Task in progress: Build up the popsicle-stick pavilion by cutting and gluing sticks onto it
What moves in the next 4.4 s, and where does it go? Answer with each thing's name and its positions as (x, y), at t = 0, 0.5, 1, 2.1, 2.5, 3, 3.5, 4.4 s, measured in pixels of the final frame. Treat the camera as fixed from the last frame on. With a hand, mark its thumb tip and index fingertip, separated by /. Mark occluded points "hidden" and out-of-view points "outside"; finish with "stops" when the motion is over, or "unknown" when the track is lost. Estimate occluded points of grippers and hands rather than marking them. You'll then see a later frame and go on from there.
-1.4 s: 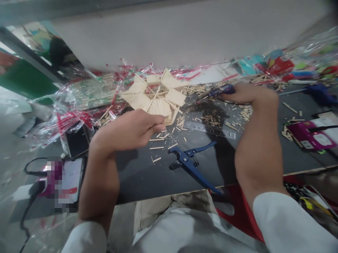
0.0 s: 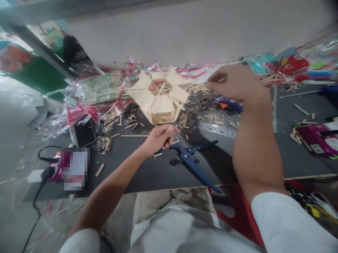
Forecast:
short wooden stick: (202, 84) (175, 103) (175, 104) (173, 103) (172, 102) (172, 102) hidden hidden
thin wooden stick: (170, 129) (178, 121) (179, 119) (176, 117) (176, 117) (174, 115) (174, 126) (174, 135)
left hand: (175, 126)/(177, 134) (180, 115)/(182, 126) (179, 111)/(184, 117) (175, 111)/(180, 113) (175, 115)/(177, 115) (175, 114)/(174, 114) (174, 124)/(175, 129) (173, 136)/(172, 143)
right hand: (206, 89)/(207, 89) (177, 105)/(177, 104) (177, 104)/(178, 105) (175, 103)/(175, 103) (175, 104)/(175, 103) (175, 103)/(174, 104) (183, 102)/(186, 104) (169, 137)/(177, 134)

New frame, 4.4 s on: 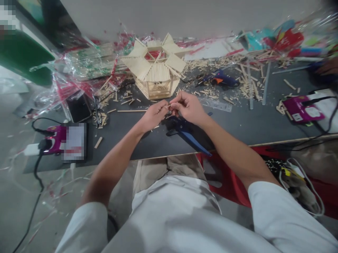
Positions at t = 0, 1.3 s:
left hand: (169, 107)/(168, 114) (166, 97)/(167, 104)
right hand: (165, 105)/(173, 105) (175, 100)/(177, 102)

